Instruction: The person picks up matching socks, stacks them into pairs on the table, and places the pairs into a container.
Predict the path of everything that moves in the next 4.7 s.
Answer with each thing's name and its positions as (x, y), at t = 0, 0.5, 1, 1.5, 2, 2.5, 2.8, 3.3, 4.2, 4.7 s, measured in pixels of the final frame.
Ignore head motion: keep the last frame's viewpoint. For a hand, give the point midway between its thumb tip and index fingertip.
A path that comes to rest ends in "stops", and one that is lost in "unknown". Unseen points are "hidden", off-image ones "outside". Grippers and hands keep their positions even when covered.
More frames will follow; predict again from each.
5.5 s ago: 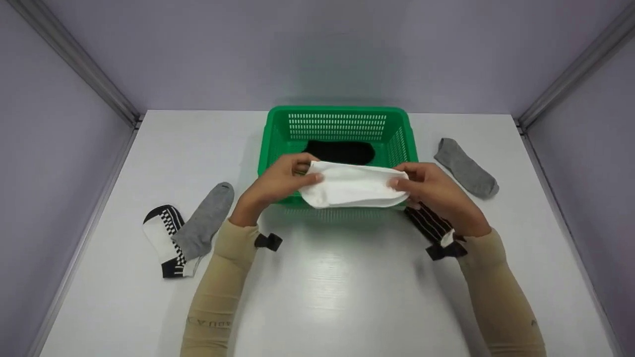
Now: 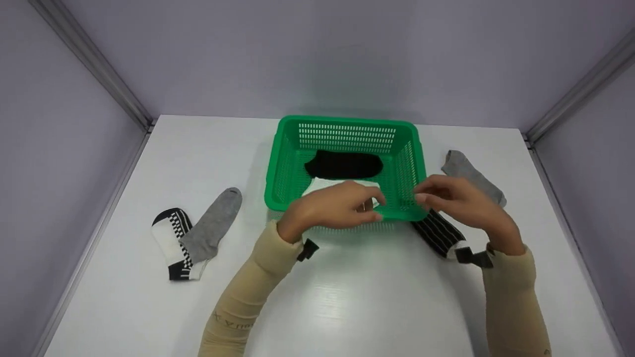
black sock with thin white stripes: (436, 231) (436, 231) (442, 232) (450, 241) (452, 241) (449, 253) (425, 256) (361, 256) (350, 264) (351, 264)
left hand: (384, 210) (403, 264) (435, 221) (434, 229) (435, 229) (438, 242) (420, 248) (353, 235) (322, 243) (335, 260)
right hand: (417, 196) (454, 220) (458, 228) (467, 240) (469, 245) (461, 253) (442, 256) (386, 256) (380, 248) (380, 251)

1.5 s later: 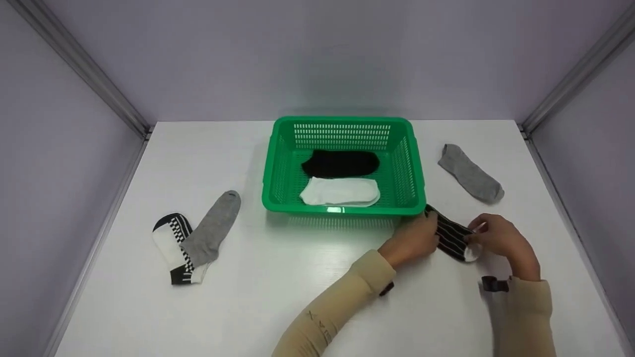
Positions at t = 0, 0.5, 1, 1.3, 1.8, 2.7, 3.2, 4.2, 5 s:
black sock with thin white stripes: (449, 235) (450, 235) (447, 246) (423, 250) (359, 253) (349, 261) stops
left hand: (432, 223) (434, 224) (437, 236) (418, 242) (351, 233) (322, 242) (334, 259) (336, 259) (329, 255)
right hand: (466, 233) (468, 238) (460, 246) (441, 250) (385, 252) (380, 245) (379, 247) (364, 263) (373, 259)

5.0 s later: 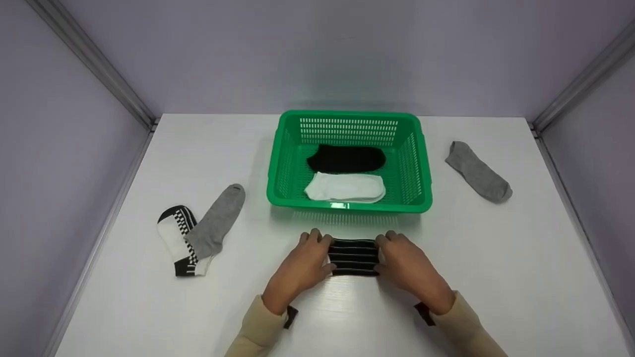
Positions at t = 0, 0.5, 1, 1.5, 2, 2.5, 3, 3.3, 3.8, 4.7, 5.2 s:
black and white checkered sock: (180, 241) (180, 241) (180, 241) (186, 233) (190, 244) (219, 248) (229, 247) (231, 246) (260, 244) (347, 254) (348, 253)
left hand: (333, 251) (285, 227) (237, 217) (188, 209) (184, 217) (204, 235) (217, 244) (221, 232) (243, 229) (323, 243) (320, 242)
right hand: (377, 256) (319, 259) (257, 268) (205, 278) (203, 280) (246, 252) (262, 224) (262, 228) (292, 229) (378, 239) (381, 234)

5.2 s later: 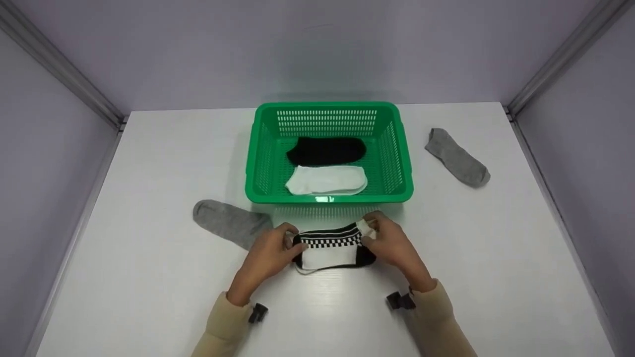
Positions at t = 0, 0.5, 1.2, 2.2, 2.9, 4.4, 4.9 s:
black and white checkered sock: (331, 247) (336, 247) (332, 248) (338, 243) (335, 239) (341, 233) (344, 233)
left hand: (304, 237) (322, 242) (303, 241) (308, 227) (333, 232) (304, 225) (306, 224)
right hand: (364, 225) (368, 221) (365, 225) (365, 218) (339, 222) (370, 214) (374, 219)

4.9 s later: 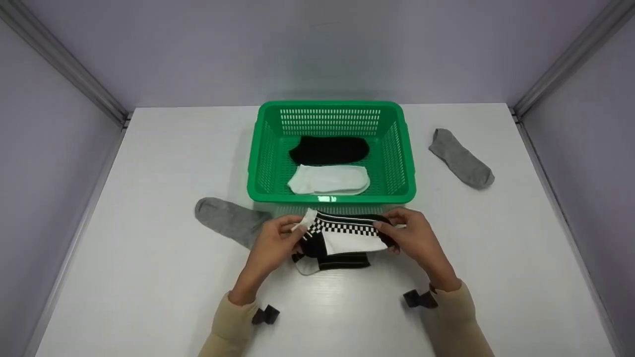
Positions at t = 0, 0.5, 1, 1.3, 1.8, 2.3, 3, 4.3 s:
black and white checkered sock: (345, 233) (337, 251) (339, 251) (338, 246) (335, 250) (338, 244) (339, 239) (339, 159)
left hand: (308, 223) (297, 247) (307, 251) (309, 235) (308, 240) (311, 241) (304, 239) (304, 153)
right hand: (376, 220) (366, 236) (365, 239) (370, 234) (368, 235) (371, 240) (375, 229) (379, 147)

